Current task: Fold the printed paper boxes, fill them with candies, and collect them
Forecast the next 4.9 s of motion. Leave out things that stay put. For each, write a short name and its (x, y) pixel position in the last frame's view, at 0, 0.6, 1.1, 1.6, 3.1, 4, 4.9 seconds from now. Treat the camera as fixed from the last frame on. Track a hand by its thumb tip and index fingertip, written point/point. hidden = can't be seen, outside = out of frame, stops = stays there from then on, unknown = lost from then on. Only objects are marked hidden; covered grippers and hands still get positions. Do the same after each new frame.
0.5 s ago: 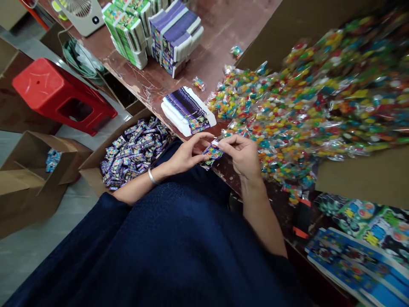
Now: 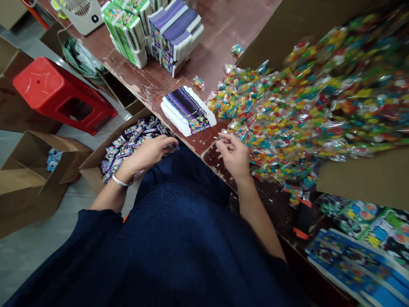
purple printed candy box: (199, 125) (200, 124) (213, 143) (208, 148) (208, 157) (198, 159) (215, 149)
clear packet of colorful candies: hidden hidden hidden hidden hidden (233, 145) (226, 140)
left hand: (171, 151)/(180, 147) (190, 129)/(192, 117) (205, 152)/(213, 145) (208, 150)/(218, 148) (211, 155)/(209, 142) (197, 153)/(191, 145) (208, 156)/(210, 152)
right hand: (215, 143)/(216, 134) (212, 125)/(215, 122) (226, 140)/(226, 132) (211, 156)/(214, 138) (217, 146)/(222, 148) (228, 148)/(226, 142) (231, 139)/(232, 138)

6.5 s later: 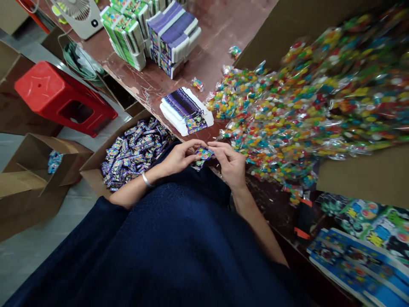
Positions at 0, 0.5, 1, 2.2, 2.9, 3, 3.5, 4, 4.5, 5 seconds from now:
purple printed candy box: (196, 124) (196, 123) (208, 140) (213, 148) (208, 159) (207, 159) (205, 160) (210, 143) (220, 148) (218, 146)
clear packet of colorful candies: hidden hidden hidden hidden hidden hidden hidden (259, 150) (231, 145) hidden
left hand: (200, 157)/(205, 148) (184, 131)/(188, 117) (203, 143)/(198, 142) (215, 151)/(210, 133) (211, 158)/(209, 144) (210, 158)/(209, 144) (210, 157)/(213, 149) (208, 154)/(208, 141) (209, 158)/(217, 146) (217, 156)/(217, 131)
right hand: (215, 148)/(209, 149) (204, 127)/(206, 119) (219, 130)/(224, 134) (218, 146)/(223, 140) (216, 147)/(221, 150) (215, 147)/(220, 148) (215, 153)/(214, 153) (256, 145)/(253, 145) (238, 145)/(236, 147) (224, 148)/(233, 136)

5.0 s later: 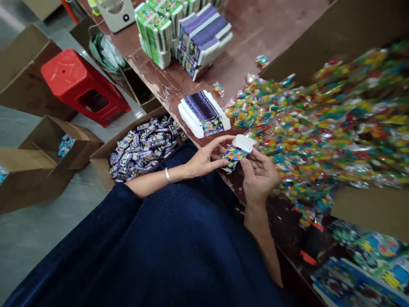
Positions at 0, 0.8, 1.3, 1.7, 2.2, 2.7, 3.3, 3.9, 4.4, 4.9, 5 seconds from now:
purple printed candy box: (235, 154) (214, 161) (209, 163) hidden hidden hidden hidden hidden hidden hidden hidden
purple printed candy box: (213, 127) (213, 127) (213, 127) (213, 127) (213, 126) (215, 127) (223, 169) (219, 170) (227, 156) (221, 164) (221, 165)
left hand: (233, 164)/(235, 139) (217, 164)/(217, 149) (209, 163)/(213, 153) (170, 139)/(165, 126) (203, 133)/(202, 115) (204, 135)/(205, 121) (220, 179)/(230, 173) (219, 178)/(223, 175) (227, 161)/(223, 143) (226, 163)/(223, 150) (224, 162)/(221, 149)
right hand: (241, 157)/(251, 147) (220, 153)/(227, 153) (221, 155)/(217, 158) (233, 151)/(232, 147) (215, 132)/(221, 124) (221, 127)/(228, 129) (229, 167)/(238, 168) (228, 176)/(233, 170) (233, 154)/(233, 152) (234, 154)/(239, 155) (233, 155)/(239, 155)

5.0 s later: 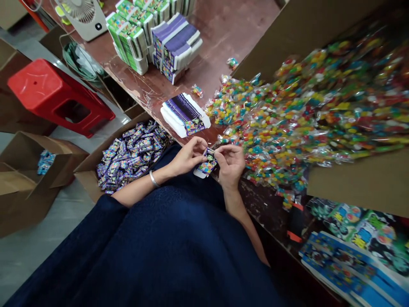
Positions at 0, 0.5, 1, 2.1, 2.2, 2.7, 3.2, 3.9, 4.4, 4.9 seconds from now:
purple printed candy box: (207, 163) (208, 165) (209, 167) (225, 155) (223, 154) (219, 157) (210, 159) (174, 147) hidden hidden
purple printed candy box: (194, 125) (194, 125) (194, 125) (194, 125) (194, 125) (194, 125) (194, 125) (194, 125) (195, 124) (199, 136)
left hand: (210, 159)/(206, 147) (208, 163)/(215, 147) (212, 163)/(215, 158) (217, 163)/(218, 158) (216, 163)/(217, 157) (220, 164)/(220, 148) (213, 161)/(208, 148) (172, 151)/(179, 145) (194, 129)/(192, 108) (201, 145)/(200, 123)
right hand: (217, 152)/(222, 151) (217, 150)/(219, 155) (216, 160)/(216, 160) (242, 151)/(240, 153) (240, 151)/(237, 153) (224, 155)/(226, 150) (216, 150)/(220, 152) (212, 152)/(212, 143) (205, 131)/(207, 122) (209, 137)/(210, 132)

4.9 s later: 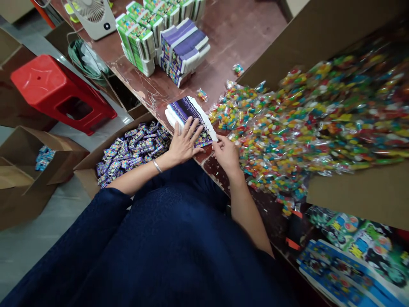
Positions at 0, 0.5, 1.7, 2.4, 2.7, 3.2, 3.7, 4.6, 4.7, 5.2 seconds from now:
purple printed candy box: (202, 139) (200, 141) (216, 170) (219, 159) (212, 159) (207, 166) (211, 168) (205, 154) (207, 154) (211, 155)
clear packet of colorful candies: hidden hidden hidden hidden hidden hidden hidden (226, 143) (228, 142) (234, 141)
left hand: (203, 148)/(203, 127) (199, 148)/(201, 130) (217, 175)/(220, 170) (216, 161)/(217, 157) (214, 161)/(214, 141) (213, 163)/(211, 150) (213, 167)/(214, 153) (201, 163)/(206, 149) (202, 164)/(207, 153) (206, 161)/(206, 158)
right hand: (212, 141)/(212, 136) (203, 141)/(207, 140) (228, 168)/(231, 155) (214, 162)/(218, 161) (217, 154)/(226, 147) (221, 157)/(227, 157) (221, 156)/(222, 160) (225, 146)/(222, 141) (227, 147)/(226, 143) (246, 139)/(244, 140)

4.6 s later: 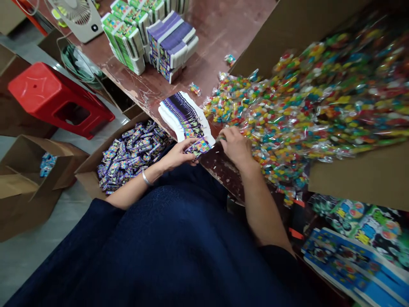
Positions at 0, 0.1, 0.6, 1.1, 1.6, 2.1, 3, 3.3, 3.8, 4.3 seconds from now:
purple printed candy box: (200, 148) (202, 149) (207, 149) (197, 146) (207, 148) (213, 148) (213, 157) (204, 158) (163, 141) hidden
purple printed candy box: hidden hidden hidden hidden hidden hidden hidden hidden (194, 134) (204, 137)
clear packet of colorful candies: (222, 136) (223, 135) (229, 134) (221, 133) (215, 146) hidden hidden hidden hidden hidden
left hand: (197, 158)/(201, 144) (198, 159)/(203, 148) (202, 156)/(202, 153) (194, 152)/(194, 147) (199, 156)/(205, 147) (211, 157)/(210, 137) (212, 160)/(212, 145) (204, 158)/(206, 148) (164, 145)/(166, 138) (194, 140)/(193, 132)
right hand: (221, 140)/(218, 135) (223, 140)/(222, 137) (240, 130)/(238, 131) (217, 134)/(217, 131) (220, 144)/(213, 144) (229, 144)/(228, 139) (218, 147)/(220, 150) (217, 152)/(212, 149) (215, 139)/(214, 134) (214, 134)/(218, 136)

